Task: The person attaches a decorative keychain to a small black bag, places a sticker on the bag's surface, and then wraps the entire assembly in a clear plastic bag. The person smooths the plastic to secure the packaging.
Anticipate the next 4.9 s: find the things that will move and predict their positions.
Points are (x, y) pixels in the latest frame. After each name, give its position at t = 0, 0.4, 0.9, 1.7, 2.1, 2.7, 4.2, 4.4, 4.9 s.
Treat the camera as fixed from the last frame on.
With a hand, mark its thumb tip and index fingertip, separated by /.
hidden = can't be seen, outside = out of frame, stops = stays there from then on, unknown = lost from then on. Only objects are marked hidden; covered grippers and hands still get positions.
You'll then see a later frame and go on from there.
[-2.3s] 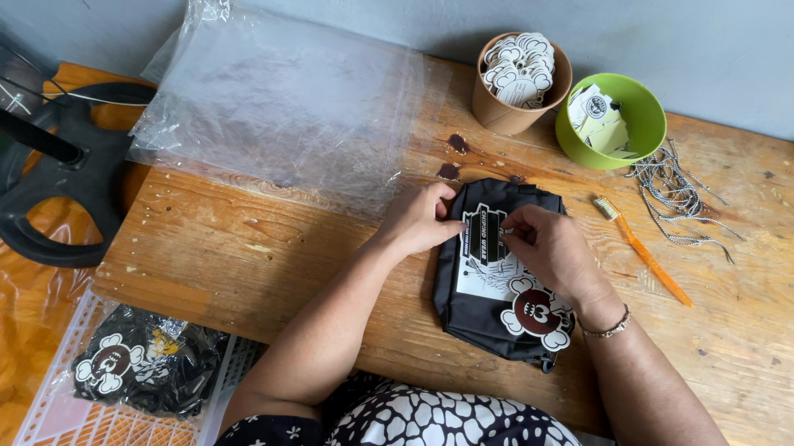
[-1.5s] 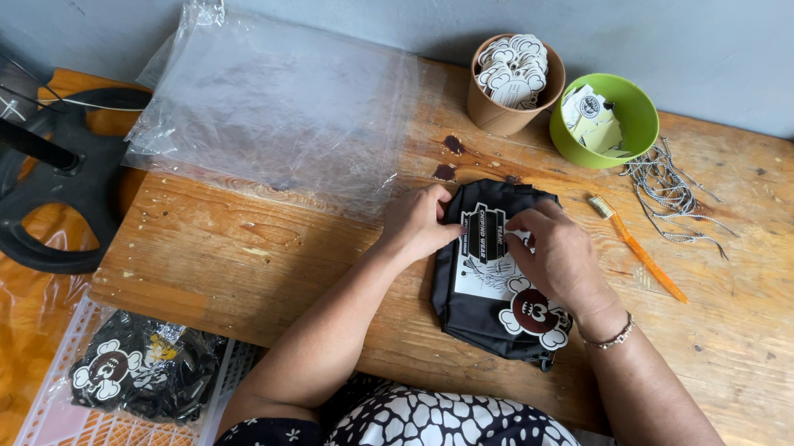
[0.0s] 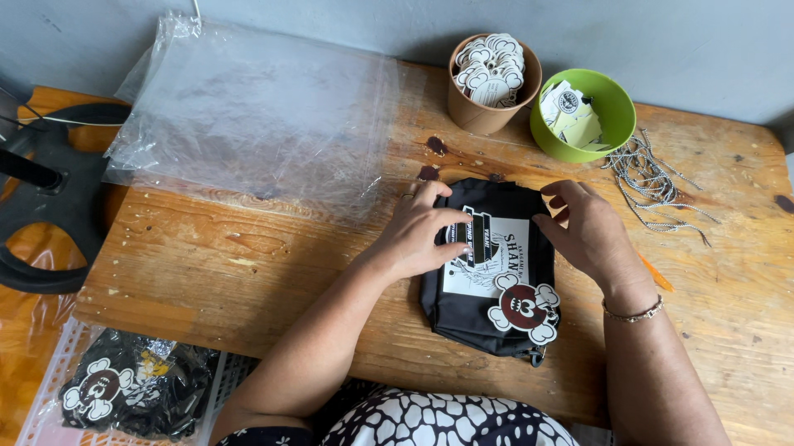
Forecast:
clear plastic bag: (267, 118) (267, 118) (267, 118) (267, 118) (267, 118) (262, 122) (332, 142) (346, 152) (331, 147)
left hand: (461, 247)/(467, 221) (445, 205)/(436, 187) (447, 202)/(436, 183) (449, 203)/(448, 187) (448, 203)/(447, 189) (364, 163)/(339, 147) (408, 165)/(388, 155) (405, 183)/(399, 189) (393, 176)/(386, 178)
right hand: (540, 221)/(545, 192) (536, 220)/(543, 189) (533, 214)/(539, 196) (597, 352)/(578, 352) (545, 370)/(522, 367) (482, 282)/(474, 263) (460, 224)/(455, 187) (488, 211)/(480, 187) (524, 210)/(543, 180)

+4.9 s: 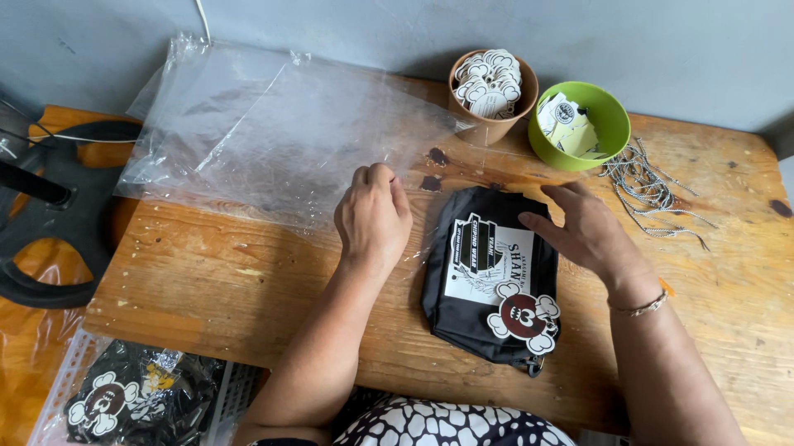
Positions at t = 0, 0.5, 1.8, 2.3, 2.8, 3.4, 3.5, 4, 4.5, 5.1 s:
black pouch with skull keychain: (491, 276) (491, 276) (581, 299) (547, 310) (525, 269) (499, 259) (493, 259) (485, 255) (462, 253) (443, 247)
black and white logo sticker: (475, 244) (475, 244) (558, 264) (522, 274) (508, 234) (487, 221) (479, 220) (477, 213) (441, 214) (432, 214)
clear plastic bag: (337, 159) (346, 160) (358, 182) (390, 202) (397, 198) (386, 192) (384, 193) (394, 196) (387, 207) (400, 207)
left hand: (397, 186)/(390, 188) (394, 187)/(387, 174) (424, 236)/(433, 182) (472, 231)/(471, 201) (478, 260)/(476, 224) (475, 257)/(472, 250) (480, 260)/(477, 255) (498, 224)/(478, 200) (521, 241)/(484, 199) (541, 262)/(509, 207)
right hand: (524, 218)/(543, 188) (511, 240)/(559, 202) (606, 253)/(602, 218) (565, 260)/(560, 223) (547, 234)/(558, 211) (552, 240)/(561, 211) (541, 235)/(552, 211) (531, 224)/(546, 204) (519, 232)/(532, 197) (508, 231)/(532, 201)

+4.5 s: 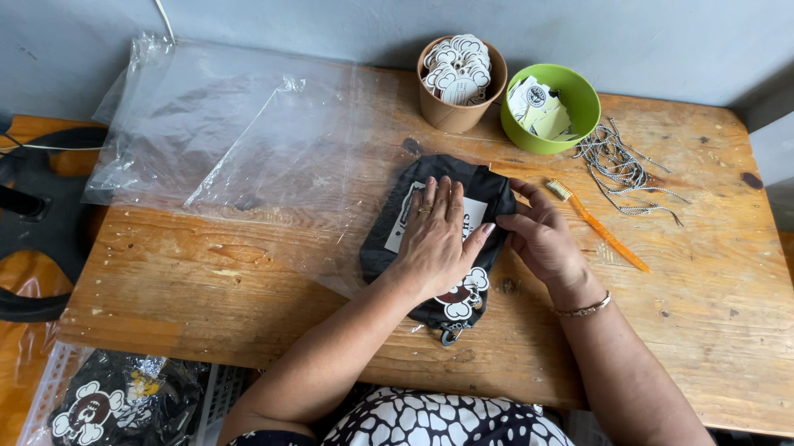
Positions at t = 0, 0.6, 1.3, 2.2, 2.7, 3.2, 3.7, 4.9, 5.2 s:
black pouch with skull keychain: (438, 242) (420, 236) (417, 238) (433, 230) (435, 231) (455, 215) (453, 214) (440, 209) (423, 204)
black and white logo sticker: (417, 203) (408, 204) (409, 206) (427, 192) (425, 192) (442, 181) (439, 181) (428, 175) (412, 171)
clear plastic bag: (339, 196) (349, 196) (345, 195) (352, 185) (352, 186) (352, 185) (351, 188) (349, 189) (343, 187)
left hand: (493, 225)/(456, 186) (513, 245)/(481, 192) (509, 260)/(498, 199) (466, 238)/(440, 210) (446, 235)/(432, 233) (455, 249)/(433, 234) (450, 230)/(431, 228) (442, 212)/(437, 216) (453, 225)/(429, 214)
right hand: (494, 217)/(507, 182) (485, 217)/(507, 186) (475, 224)/(486, 182) (498, 215)/(511, 178) (487, 234)/(494, 239) (504, 218)/(512, 214) (478, 242)/(525, 197) (491, 237)/(512, 200) (474, 240)/(493, 196)

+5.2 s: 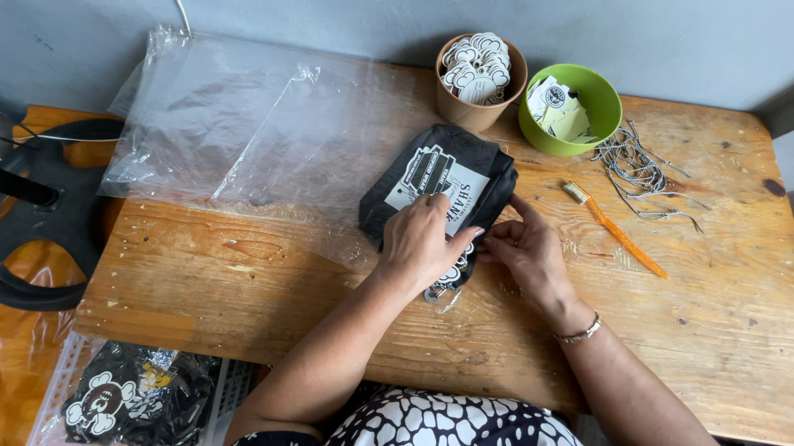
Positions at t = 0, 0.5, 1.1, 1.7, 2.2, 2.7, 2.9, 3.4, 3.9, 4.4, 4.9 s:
black pouch with skull keychain: (438, 204) (425, 200) (409, 192) (407, 193) (414, 201) (417, 204) (433, 207) (461, 216) (454, 209) (439, 198) (423, 198)
black and white logo sticker: (428, 171) (416, 166) (399, 161) (398, 162) (409, 168) (421, 169) (436, 171) (459, 183) (450, 175) (428, 166) (412, 165)
clear plastic bag: (360, 186) (354, 185) (351, 184) (351, 182) (361, 181) (383, 172) (403, 176) (426, 198) (419, 193) (419, 195) (413, 201)
left hand: (471, 226)/(445, 215) (452, 214)/(449, 217) (464, 238)/(446, 193) (447, 247)/(450, 196) (446, 248)/(449, 196) (431, 252)/(439, 206) (448, 259)/(449, 217) (486, 251)/(486, 234) (512, 243)/(494, 241) (513, 240)/(500, 235) (526, 239)/(501, 193)
right hand: (488, 242)/(509, 197) (483, 228)/(499, 191) (487, 218)/(493, 187) (486, 173)/(484, 164) (493, 200)/(506, 175) (506, 224)/(505, 194) (530, 236)/(527, 204) (547, 244)/(545, 242) (514, 246)/(509, 242) (495, 240)/(494, 214) (481, 259)/(477, 233)

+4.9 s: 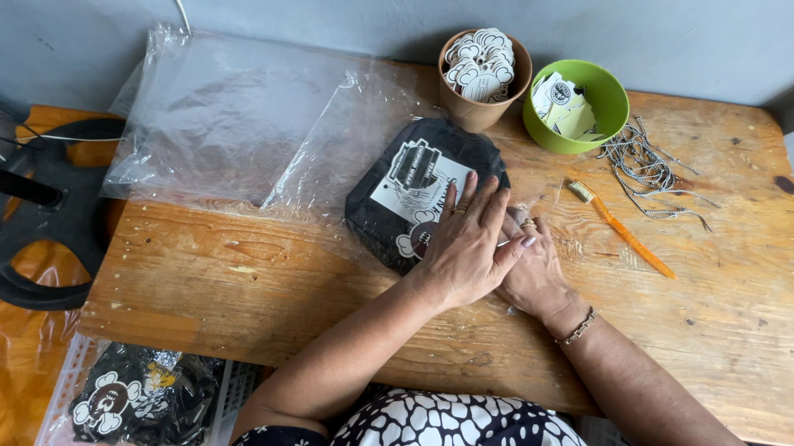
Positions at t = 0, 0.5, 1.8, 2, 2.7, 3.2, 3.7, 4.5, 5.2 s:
black pouch with skull keychain: (426, 198) (411, 198) (393, 188) (387, 185) (359, 169) (360, 169) (360, 169) (360, 169) (373, 175)
black and white logo sticker: (414, 165) (400, 164) (380, 153) (373, 151) (346, 136) (347, 136) (347, 136) (347, 136) (365, 141)
left hand: (531, 240)/(505, 192) (530, 243)/(501, 196) (478, 234)/(465, 233) (465, 232)/(464, 231) (489, 217)/(478, 213) (500, 212)/(477, 163) (491, 250)/(467, 214) (457, 242)/(450, 231) (461, 201)/(468, 181)
right hand: (485, 258)/(480, 232) (482, 261)/(492, 241) (462, 275)/(460, 256) (455, 277)/(454, 254) (453, 275)/(450, 244) (462, 284)/(456, 244) (524, 242)/(515, 223) (471, 183)/(476, 159) (487, 189)/(489, 157)

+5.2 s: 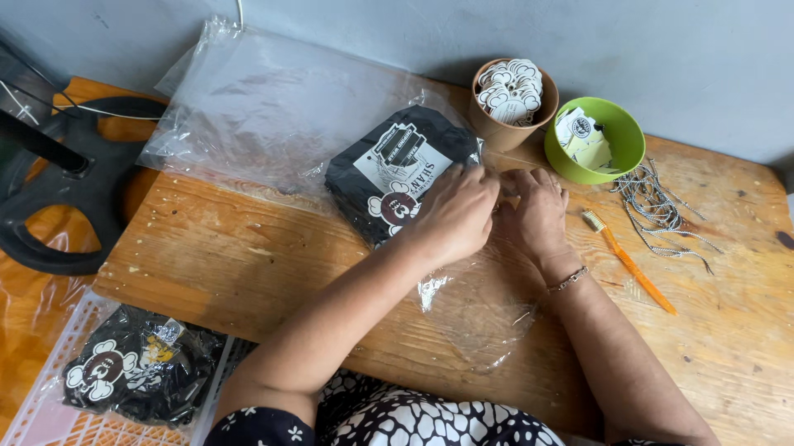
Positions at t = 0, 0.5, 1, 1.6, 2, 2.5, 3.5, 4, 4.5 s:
black pouch with skull keychain: (402, 177) (430, 204) (484, 218) (510, 230) (510, 240) (516, 247) (518, 250) (518, 253) (526, 248)
black and white logo sticker: (399, 145) (409, 173) (436, 216) (473, 261) (476, 275) (482, 282) (489, 285) (490, 288) (500, 285)
clear plastic bag: (434, 223) (466, 251) (547, 151) (541, 153) (537, 159) (539, 177) (527, 193) (520, 211) (525, 205)
left hand: (481, 213)/(489, 196) (505, 213)/(517, 191) (500, 131)/(486, 126) (461, 158)/(460, 130) (436, 172)/(441, 160) (436, 154)/(418, 167) (460, 167)/(470, 176) (456, 182)/(453, 168) (439, 146)/(451, 159)
right hand: (502, 208)/(508, 178) (543, 213)/(524, 199) (675, 212)/(721, 190) (625, 179)/(623, 196) (651, 176)/(628, 173) (643, 188)/(624, 184) (683, 180)/(623, 174) (621, 204)/(621, 196) (644, 194)/(644, 201)

